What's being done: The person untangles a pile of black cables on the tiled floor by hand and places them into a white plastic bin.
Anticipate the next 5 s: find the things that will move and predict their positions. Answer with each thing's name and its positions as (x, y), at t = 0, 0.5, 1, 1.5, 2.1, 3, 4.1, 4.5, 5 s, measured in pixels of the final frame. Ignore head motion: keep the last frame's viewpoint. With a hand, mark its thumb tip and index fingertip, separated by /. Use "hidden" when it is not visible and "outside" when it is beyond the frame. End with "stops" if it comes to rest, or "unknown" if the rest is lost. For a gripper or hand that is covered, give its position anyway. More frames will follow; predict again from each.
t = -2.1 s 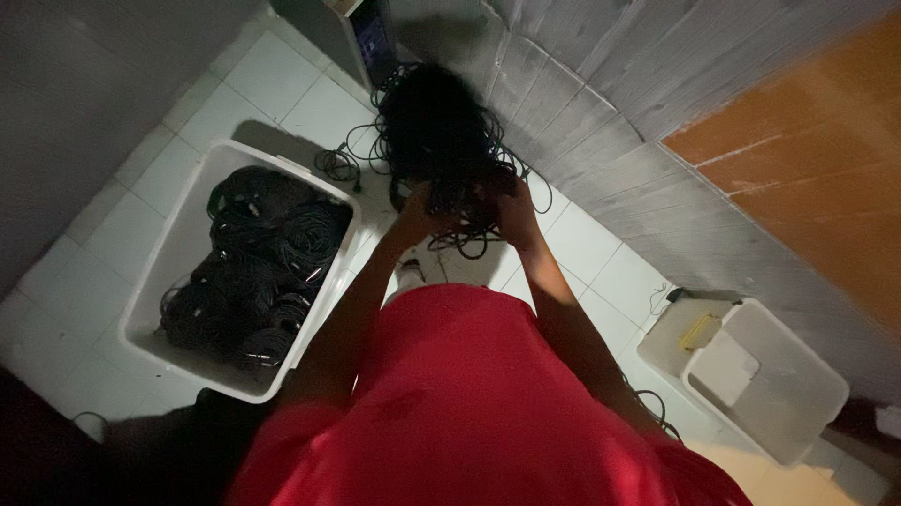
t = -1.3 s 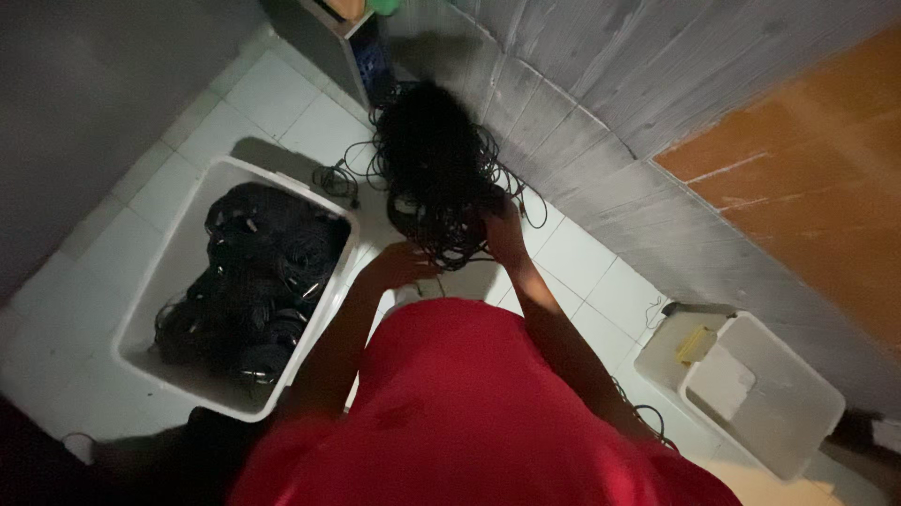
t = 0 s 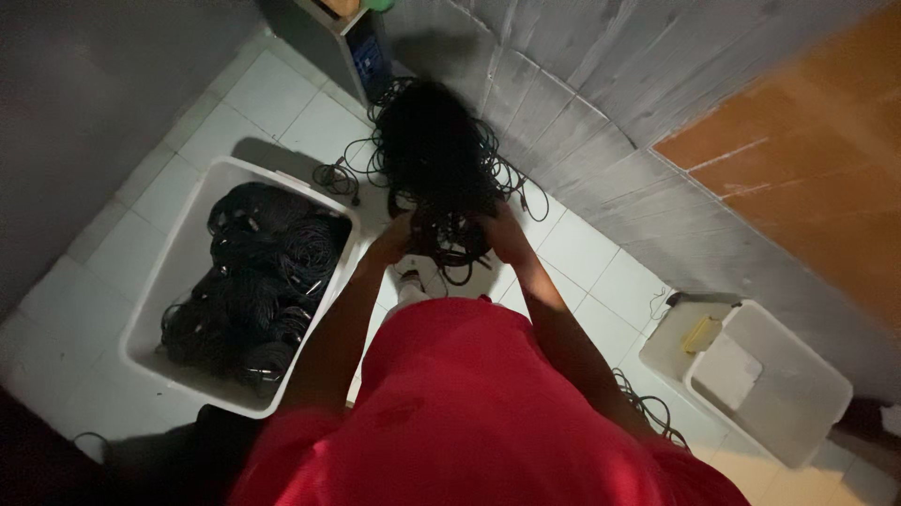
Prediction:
large black cable bundle: (450, 236) (448, 235) (441, 238) (445, 237) (451, 239) (458, 249) (401, 258) (402, 246) (382, 252)
left hand: (425, 222)/(433, 220) (429, 223)/(437, 219) (425, 225)/(431, 206) (443, 229)/(440, 211) (430, 220)/(432, 216) (451, 231)/(459, 216) (383, 244)/(385, 232) (373, 257)/(369, 257) (376, 270)/(363, 244)
right hand: (475, 215)/(468, 203) (466, 214)/(462, 203) (461, 217)/(461, 207) (461, 216)/(461, 207) (467, 220)/(487, 211) (469, 250)/(466, 241) (398, 260)/(407, 232) (406, 245)/(416, 227) (395, 251)/(398, 228)

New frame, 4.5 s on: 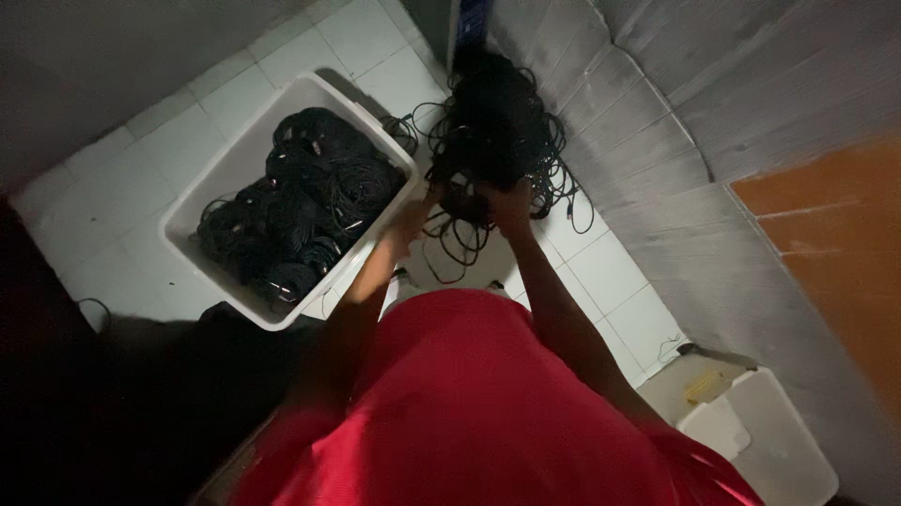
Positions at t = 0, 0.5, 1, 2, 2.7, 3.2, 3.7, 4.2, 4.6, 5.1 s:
large black cable bundle: (466, 187) (452, 182) (447, 195) (419, 195) (345, 165) (313, 160) (346, 196) (346, 203) (332, 194) (341, 202)
left hand: (435, 189)/(424, 191) (446, 195)/(437, 169) (401, 179)/(432, 171) (399, 201)/(400, 194) (326, 168)/(336, 174) (307, 177)/(309, 174) (330, 207)/(337, 211) (340, 215)/(335, 227) (335, 197)/(312, 199) (335, 206)/(313, 211)
right hand: (476, 184)/(488, 171) (465, 185)/(472, 166) (468, 194)/(469, 176) (435, 200)/(431, 186) (364, 156)/(376, 160) (329, 152)/(325, 157) (332, 177)/(328, 175) (333, 190)/(327, 180) (335, 193)/(327, 177) (338, 198)/(331, 181)

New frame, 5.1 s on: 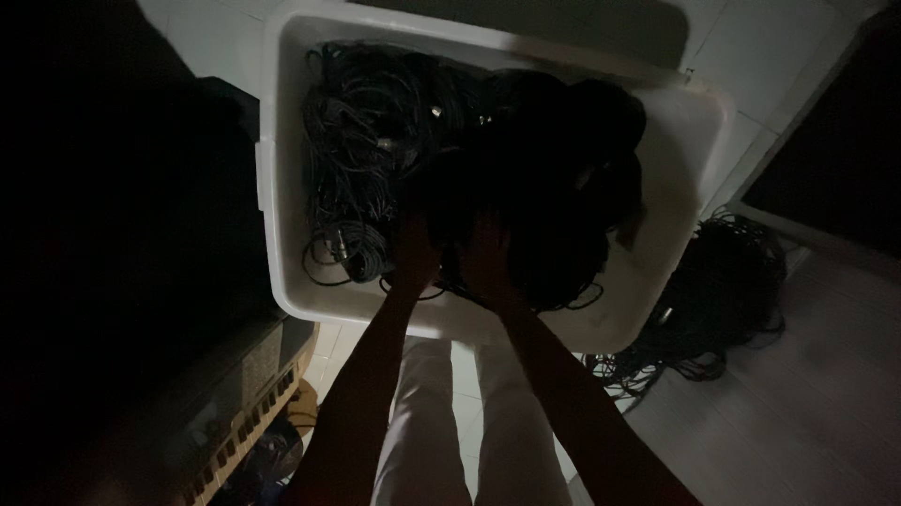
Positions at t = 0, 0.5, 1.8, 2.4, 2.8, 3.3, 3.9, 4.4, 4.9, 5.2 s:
large black cable bundle: (455, 250) (459, 250) (449, 385) (449, 385) (449, 385) hidden hidden hidden hidden hidden
small black cable coil: hidden hidden (603, 371) (603, 371) (603, 371) (603, 371) (602, 362) (614, 376) outside outside
left hand: (444, 236)/(418, 205) (448, 246)/(426, 216) (537, 478)/(551, 451) outside outside outside/(617, 480) (615, 384)/(619, 374) (616, 416)/(612, 404) outside outside
right hand: (458, 240)/(480, 209) (459, 247)/(479, 221) (571, 500)/(623, 490) outside outside outside (626, 379)/(629, 374) (595, 417)/(590, 412) outside outside

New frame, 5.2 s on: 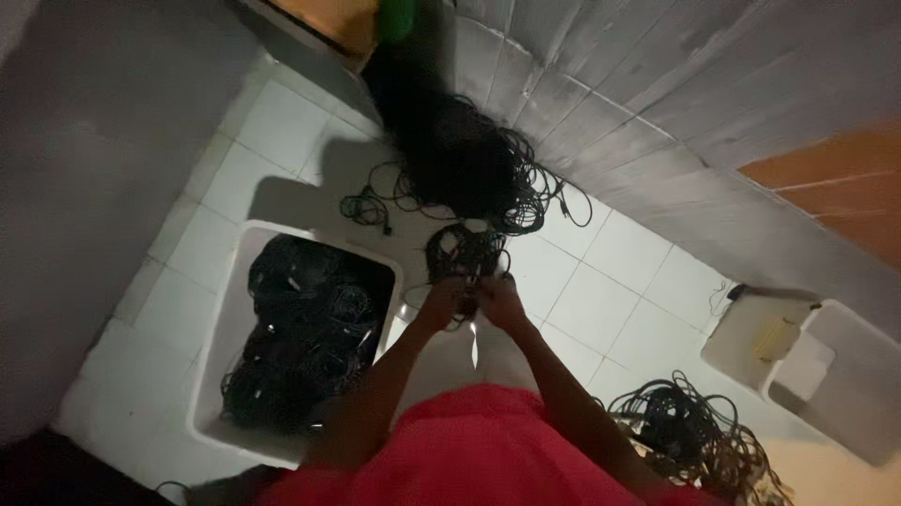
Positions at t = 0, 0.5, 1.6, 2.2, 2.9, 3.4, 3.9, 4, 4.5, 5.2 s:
small black cable coil: (466, 261) (472, 294) (465, 330) (453, 326) (460, 325) (477, 325) (468, 325) (471, 326) (473, 324) (464, 325)
left hand: (469, 297)/(473, 293) (492, 302)/(481, 285) (459, 340)/(458, 318) (454, 343)/(449, 323) (489, 343)/(476, 324) (485, 355)/(474, 335) (444, 319)/(427, 306) (442, 320)/(425, 307) (506, 350)/(496, 324) (461, 317)/(450, 300)
right hand: (474, 292)/(477, 291) (486, 294)/(483, 291) (485, 348)/(479, 339) (465, 354)/(459, 346) (461, 336)/(481, 299) (478, 318)/(477, 313) (486, 321)/(482, 310) (484, 321)/(483, 311) (485, 334)/(472, 325) (479, 364)/(477, 336)

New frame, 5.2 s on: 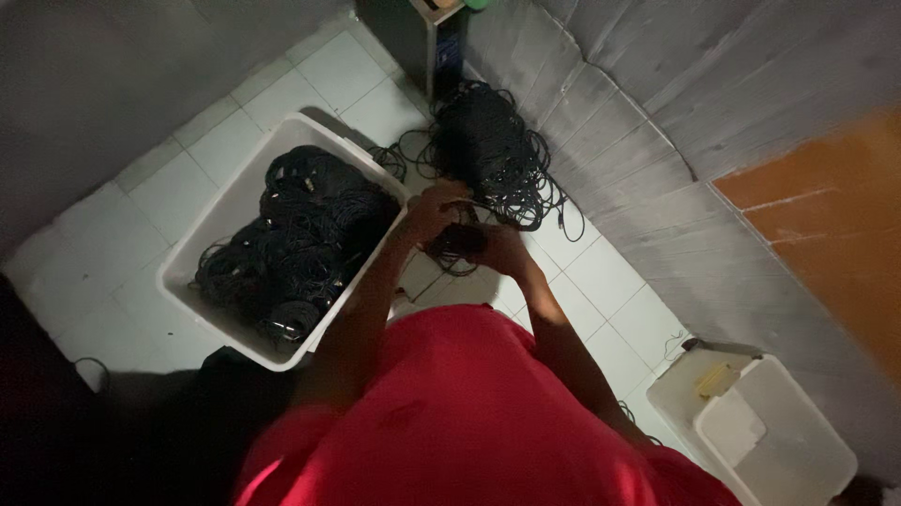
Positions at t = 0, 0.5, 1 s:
left hand: (462, 213)/(457, 198) (459, 234)/(454, 207) (448, 193)/(443, 200)
right hand: (466, 255)/(471, 234) (478, 231)/(482, 207) (481, 226)/(484, 206)

